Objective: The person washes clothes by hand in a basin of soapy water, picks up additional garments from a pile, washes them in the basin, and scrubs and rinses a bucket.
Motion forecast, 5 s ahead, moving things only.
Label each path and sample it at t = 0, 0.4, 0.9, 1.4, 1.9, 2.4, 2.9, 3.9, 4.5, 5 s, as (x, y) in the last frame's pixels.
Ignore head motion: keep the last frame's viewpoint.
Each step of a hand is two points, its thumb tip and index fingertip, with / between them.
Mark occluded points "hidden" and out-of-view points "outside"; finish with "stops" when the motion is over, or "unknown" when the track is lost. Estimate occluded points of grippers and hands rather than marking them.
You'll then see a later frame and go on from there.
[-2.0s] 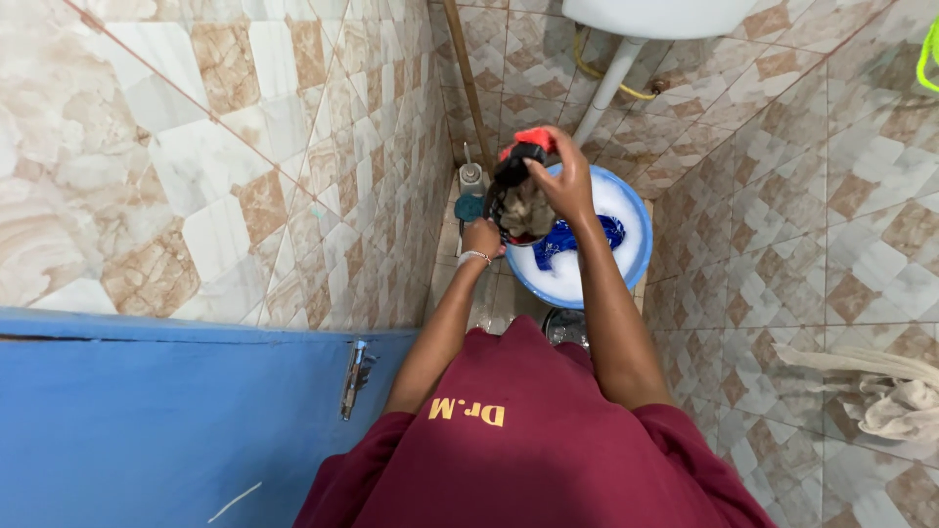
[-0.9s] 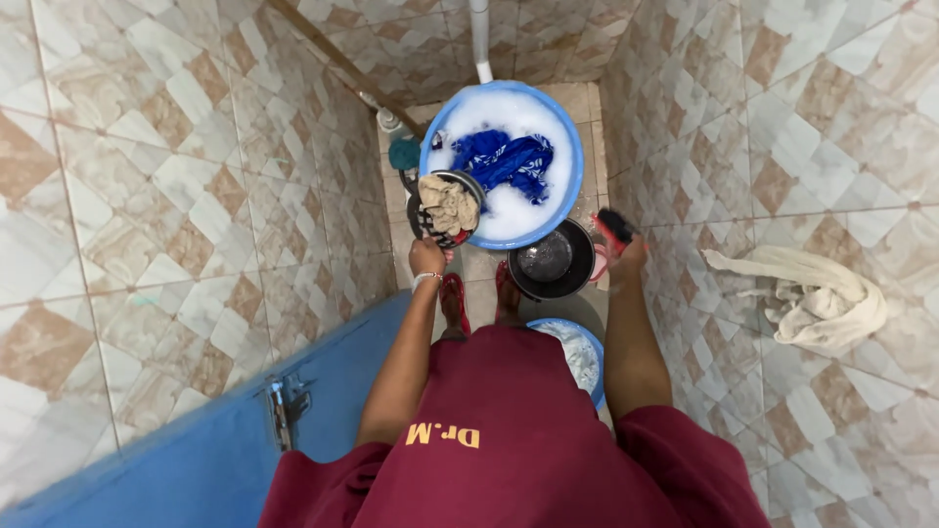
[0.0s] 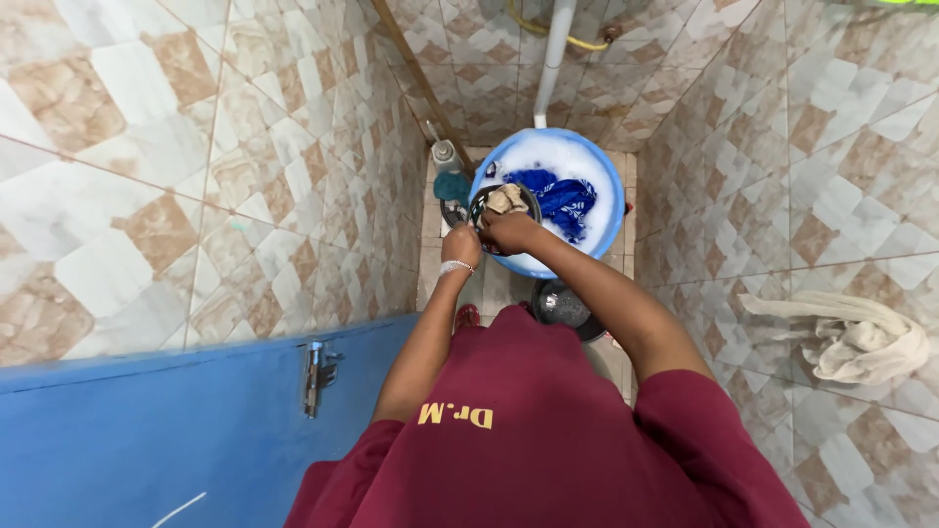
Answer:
small black basket with rags: (505, 210) (492, 211) (468, 215) (465, 210) (463, 199) (457, 238) (448, 255) hidden hidden hidden
red scouring pad: hidden hidden (474, 197) (453, 210) (452, 195) (480, 263) (458, 275) (540, 314) (565, 324) (595, 359)
black plastic bucket: (568, 307) (568, 307) (568, 307) (568, 307) (568, 307) (568, 307) (568, 307) (568, 307) (568, 307) (594, 327)
left hand: (473, 225)/(470, 235) (451, 221)/(449, 232) (430, 223)/(431, 236) (430, 214)/(436, 237) (434, 216)/(435, 223) (434, 234)/(434, 247) (413, 239)/(416, 244) (484, 284)/(487, 287) (499, 305)/(502, 307) (543, 307)/(541, 319)
right hand: (494, 247)/(485, 241) (465, 243)/(463, 234) (491, 186)/(484, 181) (463, 193)/(459, 191) (474, 177)/(466, 176) (465, 229)/(469, 245) (444, 252)/(445, 265) (538, 292)/(539, 289) (584, 304)/(577, 306) (620, 334)/(618, 338)

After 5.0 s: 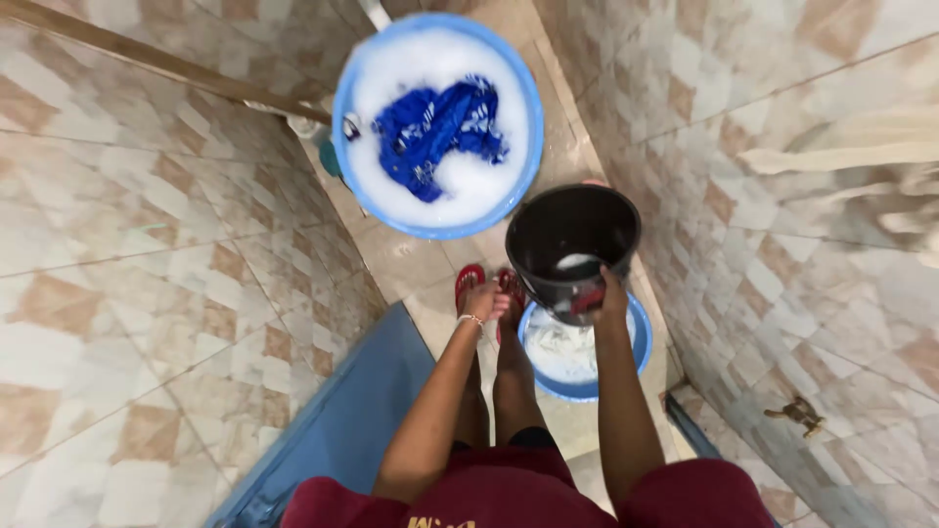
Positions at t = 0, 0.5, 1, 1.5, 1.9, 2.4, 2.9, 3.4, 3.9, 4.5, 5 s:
red scouring pad: (588, 299) (591, 380) (523, 317) (379, 217) (271, 209) stops
black plastic bucket: (572, 249) (562, 223) (369, 163) (323, 223) (338, 238) (338, 269) (314, 222) (289, 148) (289, 143) (286, 153) (285, 158)
blue patterned garment: (437, 132) (437, 132) (437, 132) (437, 132) (422, 118) (476, 143) (480, 122) (474, 156) (491, 152) stops
left hand: (498, 273)/(505, 283) (461, 254)/(457, 257) (234, 206)/(239, 247) (233, 253)/(241, 282) (278, 281)/(291, 306) (293, 305)/(306, 321) (246, 259)/(261, 281) (271, 149)/(283, 177) (263, 145)/(275, 176) (262, 157)/(270, 183) (245, 162)/(254, 190)
right hand: (604, 258)/(604, 261) (608, 335)/(597, 342) (528, 276)/(511, 274) (382, 179)/(378, 169) (396, 139)/(380, 91) (448, 168)/(434, 135) (390, 164)/(383, 146) (433, 106)/(436, 94) (410, 85)/(411, 73) (452, 86)/(458, 78) (374, 112)/(367, 110)

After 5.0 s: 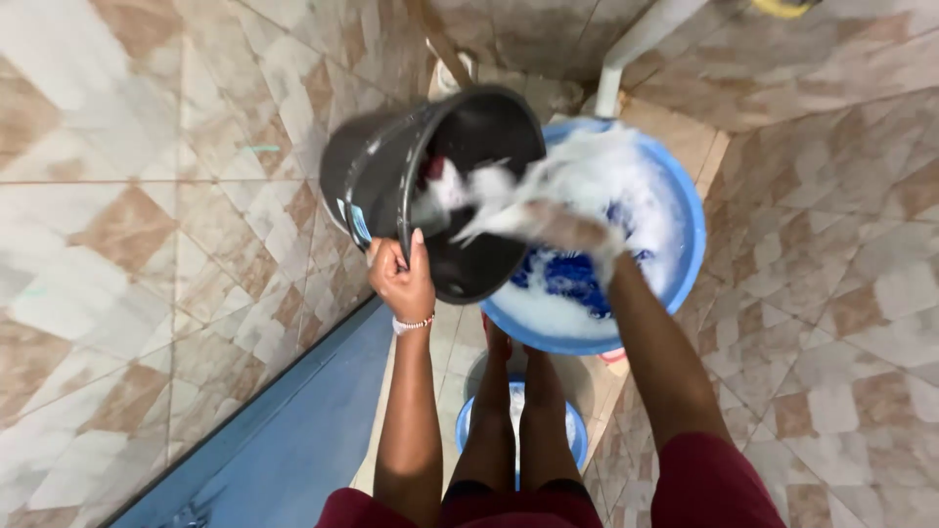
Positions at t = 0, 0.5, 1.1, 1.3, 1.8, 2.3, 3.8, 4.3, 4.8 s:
red scouring pad: (434, 170) (451, 285) (479, 469) (580, 274) (457, 426) hidden hidden hidden hidden
black plastic bucket: (437, 191) (548, 344) (502, 389) (558, 505) (507, 449) (486, 520) outside outside outside
left hand: (418, 231)/(405, 265) (453, 349)/(426, 372) (387, 407)/(364, 438) (426, 499)/outside (383, 418)/(352, 458) (364, 464)/(320, 494) outside outside outside
right hand: (545, 211)/(539, 196) (431, 295)/(426, 279) (494, 397)/(480, 369) (546, 274)/(554, 241) (496, 360)/(469, 336) (440, 433)/(434, 382) (605, 386)/(612, 366) (568, 465)/(562, 432) outside/(561, 484)

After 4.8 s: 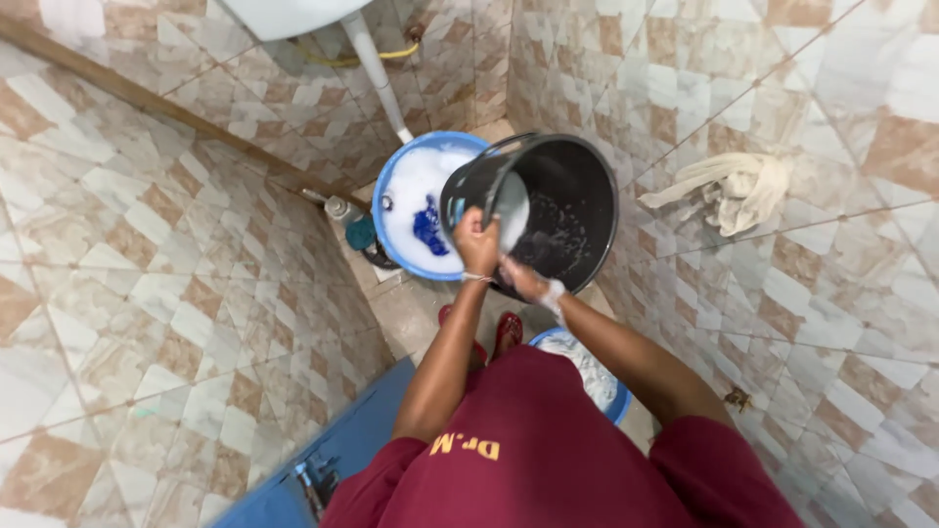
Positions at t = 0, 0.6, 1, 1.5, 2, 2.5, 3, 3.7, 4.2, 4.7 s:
red scouring pad: hidden (497, 260) (527, 235) (519, 252) (512, 268) hidden hidden hidden hidden hidden
black plastic bucket: (533, 214) (501, 189) (522, 206) (533, 221) (521, 216) (556, 233) (547, 219) (550, 231) (598, 251) (571, 240)
left hand: (491, 215)/(483, 228) (462, 208)/(450, 203) (479, 221)/(470, 235) (491, 222)/(477, 237) (480, 219)/(468, 240) (518, 223)/(498, 240) (502, 215)/(489, 235) (512, 230)/(503, 237) (554, 242)/(530, 255) (529, 227)/(506, 243)
right hand: (502, 260)/(482, 254) (521, 275)/(498, 259) (524, 256)/(513, 238) (478, 249)/(471, 240) (506, 272)/(500, 261) (495, 228)/(486, 232) (498, 266)/(488, 259) (515, 298)/(516, 281) (531, 234)/(540, 220) (502, 277)/(504, 259)

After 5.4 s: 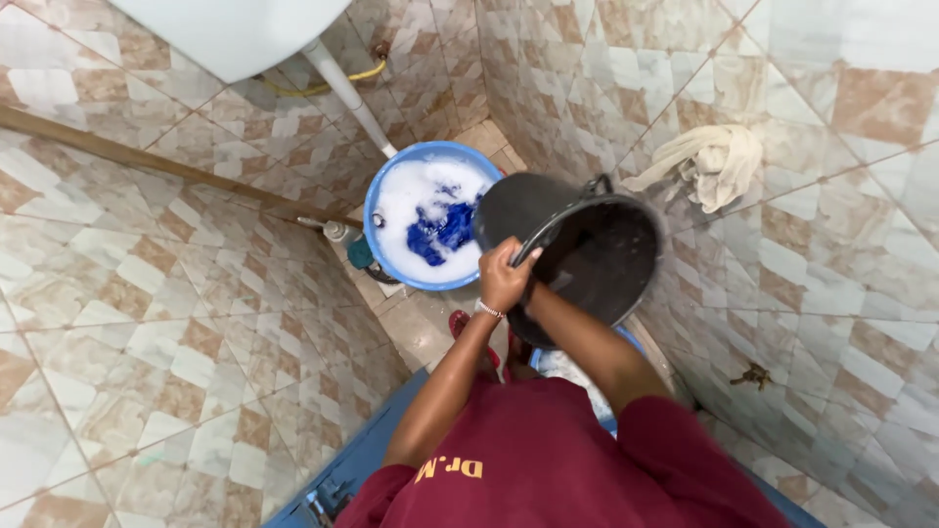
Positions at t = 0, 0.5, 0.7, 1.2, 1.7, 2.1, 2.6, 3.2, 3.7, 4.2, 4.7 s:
red scouring pad: hidden hidden (529, 277) (539, 273) (550, 269) (558, 266) (545, 265) (528, 264) hidden hidden hidden
black plastic bucket: (571, 257) (556, 250) (536, 238) (566, 261) (551, 241) (535, 229) (534, 198) (512, 247) (570, 257) (568, 257) (593, 255)
left hand: (535, 248)/(511, 262) (515, 239)/(499, 259) (498, 235)/(486, 251) (533, 247)/(514, 259) (504, 240)/(501, 242) (492, 196)/(479, 187) (508, 241)/(491, 248) (487, 227)/(486, 228) (509, 249)/(499, 254) (505, 249)/(499, 252) (520, 264)/(517, 263)
right hand: (494, 247)/(498, 240) (489, 266)/(495, 247) (514, 286)/(517, 253) (499, 240)/(507, 231) (502, 283)/(498, 259) (573, 278)/(548, 267) (496, 261)/(496, 244) (517, 291)/(514, 271) (482, 236)/(479, 234) (527, 216)/(530, 203) (521, 207)/(522, 200)

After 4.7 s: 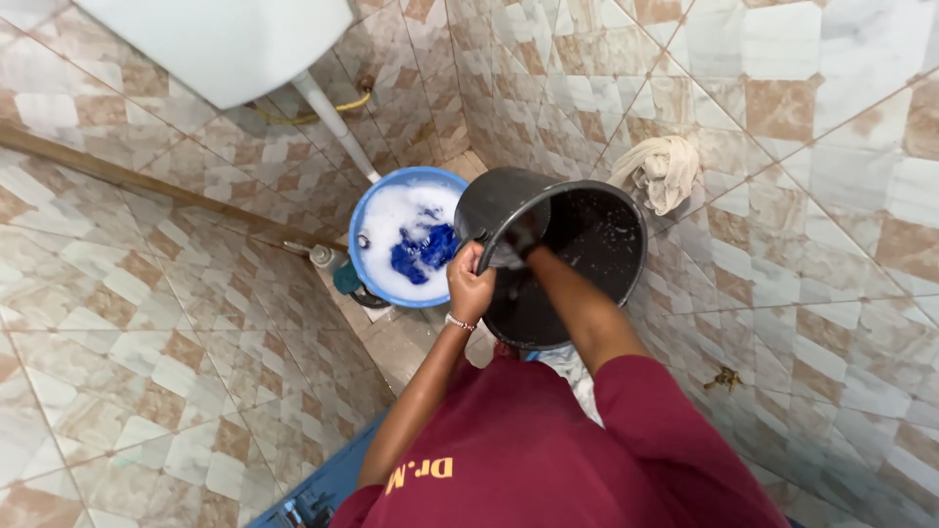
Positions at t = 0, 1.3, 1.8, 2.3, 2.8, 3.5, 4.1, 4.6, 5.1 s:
red scouring pad: hidden (528, 209) hidden hidden hidden hidden (496, 221) (459, 224) (487, 217)
black plastic bucket: (553, 258) (550, 258) (547, 248) (542, 260) (547, 269) (551, 274) (498, 252) (496, 267) (518, 279)
left hand: (488, 269)/(485, 267) (484, 259)/(479, 251) (481, 248)/(480, 241) (469, 257)/(466, 250) (479, 264)/(474, 256) (489, 258)/(486, 251) (463, 236)/(454, 236) (468, 243)/(461, 237) (473, 263)/(471, 254)
right hand: (492, 225)/(493, 219) (489, 230)/(490, 219) (489, 242)/(486, 245) (511, 241)/(513, 232) (506, 244)/(507, 228) (473, 259)/(469, 258) (491, 205)/(486, 219) (459, 240)/(461, 216) (481, 212)/(483, 209)

